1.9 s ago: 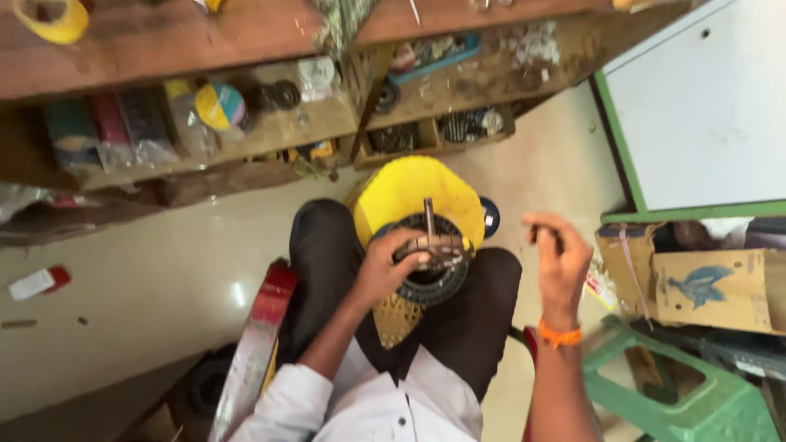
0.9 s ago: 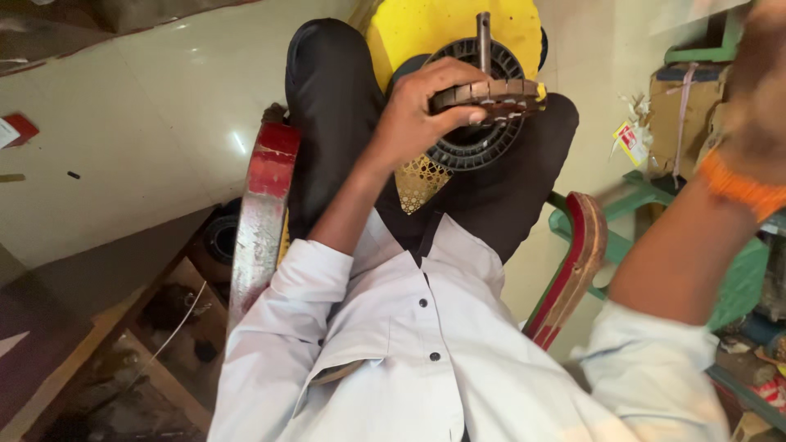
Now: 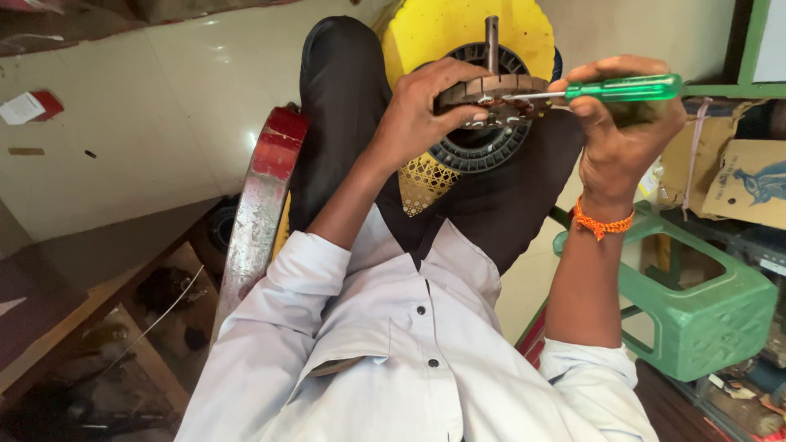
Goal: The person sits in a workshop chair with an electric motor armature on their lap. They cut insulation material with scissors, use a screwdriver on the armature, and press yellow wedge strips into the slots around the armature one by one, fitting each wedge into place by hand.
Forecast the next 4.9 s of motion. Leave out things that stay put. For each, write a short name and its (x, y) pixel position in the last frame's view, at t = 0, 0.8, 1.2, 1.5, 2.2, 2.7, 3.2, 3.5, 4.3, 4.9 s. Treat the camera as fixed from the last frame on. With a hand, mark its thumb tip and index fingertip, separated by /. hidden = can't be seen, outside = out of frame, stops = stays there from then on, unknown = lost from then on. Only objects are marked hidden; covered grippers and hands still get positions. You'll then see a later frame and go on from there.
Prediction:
green-handled screwdriver: (602, 90) (560, 83) (543, 111) (565, 79) (540, 107) (660, 115) (593, 81) (571, 101) (588, 104) (620, 105)
left hand: (484, 115)/(486, 72) (483, 117)/(488, 78) (490, 114)/(493, 81) (493, 113)/(493, 80) (494, 110)/(499, 73) (498, 104)/(493, 72) (499, 114)/(497, 76) (496, 112)/(505, 82) (499, 113)/(506, 78) (479, 115)/(486, 80)
right hand: (578, 99)/(608, 66) (523, 88)/(544, 71) (508, 112)/(525, 97) (531, 93)/(541, 79) (510, 103)/(518, 94) (638, 109)/(635, 92) (565, 86)/(564, 67) (540, 98)/(538, 86) (570, 105)/(563, 89) (606, 106)/(604, 84)

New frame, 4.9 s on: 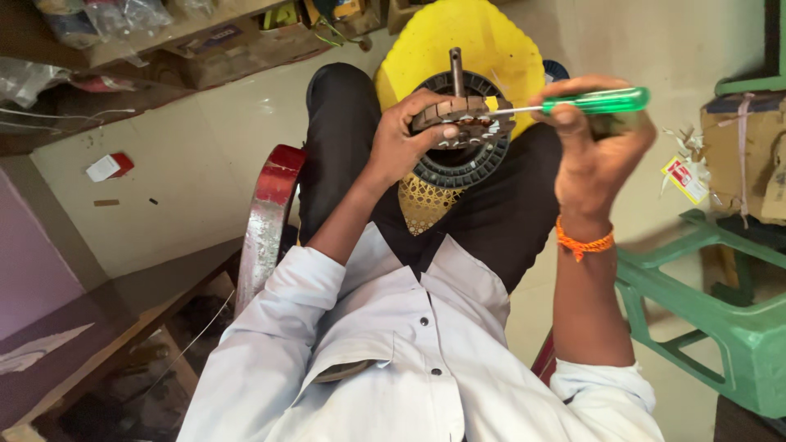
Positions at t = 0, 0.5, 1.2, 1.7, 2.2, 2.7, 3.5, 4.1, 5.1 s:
round slotted motor armature with shaft: (462, 119) (467, 117) (468, 113) (471, 113) (473, 159) (476, 161) (474, 161) (476, 158) (474, 126)
green-handled screwdriver: (577, 103) (552, 99) (535, 105) (550, 94) (579, 209) (537, 197) (540, 166) (577, 166) (559, 124)
left hand: (462, 131)/(464, 98) (475, 130)/(476, 93) (483, 126)/(479, 100) (482, 128)/(480, 100) (478, 187)/(481, 130) (476, 189)/(485, 145) (482, 186)/(487, 156) (479, 178)/(484, 150) (482, 142)/(494, 98)
right hand: (559, 106)/(563, 86) (522, 100)/(541, 83) (502, 98)/(518, 95) (515, 92)/(530, 85) (556, 210)/(582, 197) (508, 192)/(532, 185) (506, 173)/(522, 153) (544, 165)/(562, 152) (537, 119)/(539, 113)

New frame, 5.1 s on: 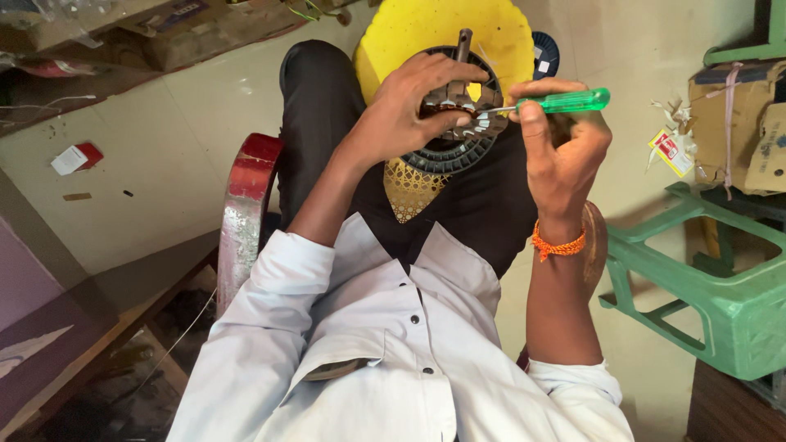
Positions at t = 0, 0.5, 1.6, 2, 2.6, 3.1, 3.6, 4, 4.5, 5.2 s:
round slotted motor armature with shaft: (459, 107) (459, 104) (462, 122) (465, 115) (458, 89) (461, 88) (459, 90) (454, 97) (461, 92) (464, 98)
green-handled screwdriver: (550, 103) (546, 130) (612, 149) (615, 141) (582, 93) (572, 86) (567, 74) (536, 104) (509, 143) (535, 126)
small yellow insulation piece: hidden hidden (453, 147) (447, 143) (476, 76) (478, 73) (474, 77) (471, 88) (480, 77) (484, 86)
left hand: (468, 123)/(480, 75) (468, 117)/(470, 80) (609, 72)/(535, 117) (463, 184)/(471, 110) (481, 92)/outside (475, 95)/(494, 46) (463, 100)/(477, 57) (465, 112)/(474, 76) (473, 104)/(474, 64) (474, 110)/(479, 73)
right hand: (527, 98)/(529, 91) (525, 129)/(530, 118) (620, 148)/(610, 136) (628, 139)/(613, 128) (572, 88)/(570, 71) (553, 88)/(553, 67) (537, 81)/(538, 67) (506, 101)/(516, 94) (477, 128)/(504, 113) (511, 112)/(517, 105)

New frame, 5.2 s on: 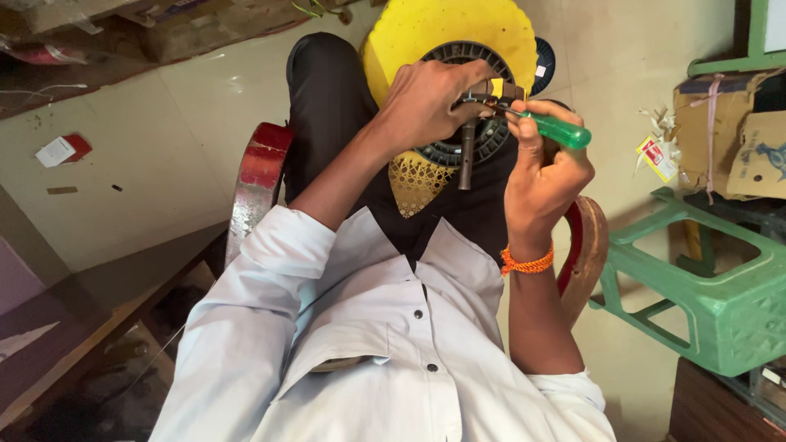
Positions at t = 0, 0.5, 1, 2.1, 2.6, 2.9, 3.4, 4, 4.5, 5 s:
round slotted motor armature with shaft: (474, 98) (475, 101) (475, 131) (467, 131) (473, 130) (464, 124) (464, 124) (464, 129) stops
green-handled screwdriver: (548, 126) (549, 124) (687, 170) hidden hidden hidden hidden hidden hidden hidden
small yellow insulation piece: (496, 87) (496, 92) (483, 153) (486, 161) (479, 151) (467, 145) (464, 147) hidden hidden hidden
left hand: (484, 111)/(490, 75) (485, 113)/(493, 77) (476, 149)/(489, 125) (385, 191)/(391, 158) (450, 159)/(456, 127) (469, 145)/(460, 129) (464, 143)/(462, 130) (459, 164)/(459, 150) (467, 166)/(472, 155) (457, 176)/(465, 169)
right hand: (526, 112)/(530, 106) (530, 112)/(536, 104) (676, 175)/(661, 158) unknown

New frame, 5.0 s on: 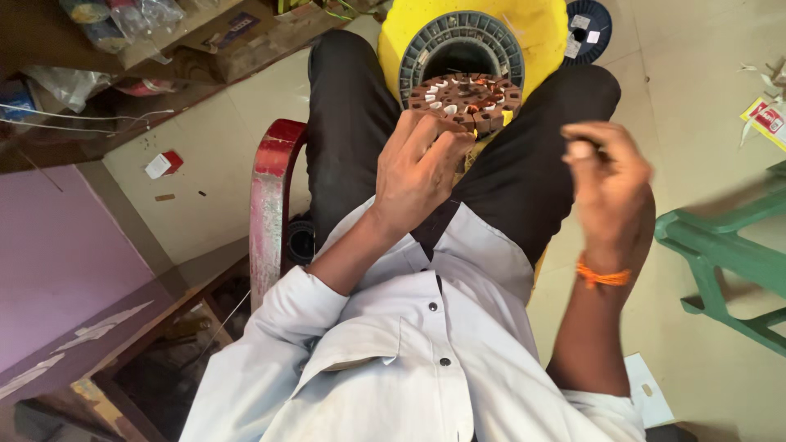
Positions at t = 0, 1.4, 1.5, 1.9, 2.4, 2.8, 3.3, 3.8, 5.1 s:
round slotted motor armature with shaft: (464, 102) (464, 102) (464, 102) (462, 84) (459, 67) (466, 100) (469, 111) (461, 112) (461, 112)
small yellow insulation piece: hidden (471, 194) (495, 190) (592, 167) (575, 169) (531, 147) (510, 152) (490, 169) (500, 152)
left hand: (463, 152)/(466, 142) (454, 189)/(452, 160) (446, 174)/(442, 132) (460, 99)/(455, 73) (456, 82)/(450, 47) (452, 125)/(446, 97) (463, 153)/(457, 133) (455, 187)/(455, 151) (427, 161)/(421, 151)
right hand: (576, 137)/(571, 128) (480, 193)/(480, 192) (499, 191)/(496, 189) (588, 192)/(592, 176) (580, 189)/(578, 176) (522, 163)/(532, 152) (504, 161)/(512, 154) (482, 178)/(490, 169) (491, 163)/(502, 163)

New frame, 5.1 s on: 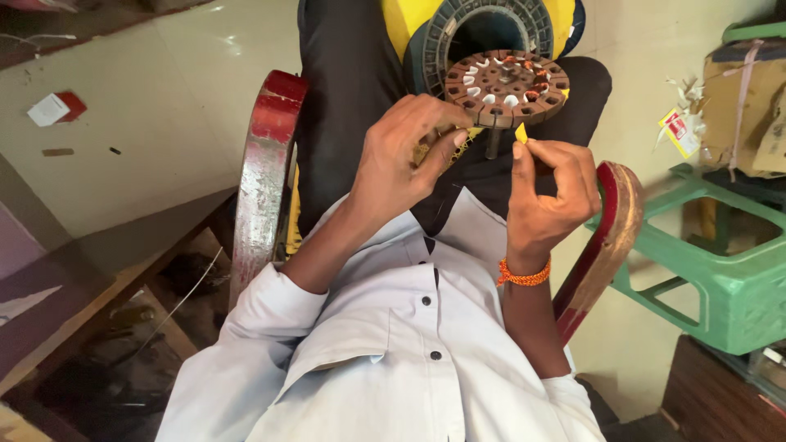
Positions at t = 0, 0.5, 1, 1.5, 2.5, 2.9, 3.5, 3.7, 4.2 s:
left hand: (463, 136)/(462, 124) (447, 129)/(444, 117) (442, 123)/(441, 112) (456, 128)/(456, 114) (511, 127)/(523, 100) (490, 145)/(506, 115) (509, 142)/(510, 118) (512, 138)/(511, 115) (503, 132)/(507, 113)
right hand: (517, 144)/(531, 145) (521, 144)/(534, 144) (518, 141)/(530, 143) (520, 133)/(532, 134) (515, 134)/(527, 130) (516, 131)/(528, 129) (523, 131)/(533, 132) (522, 132)/(533, 133) (566, 131)/(574, 123)

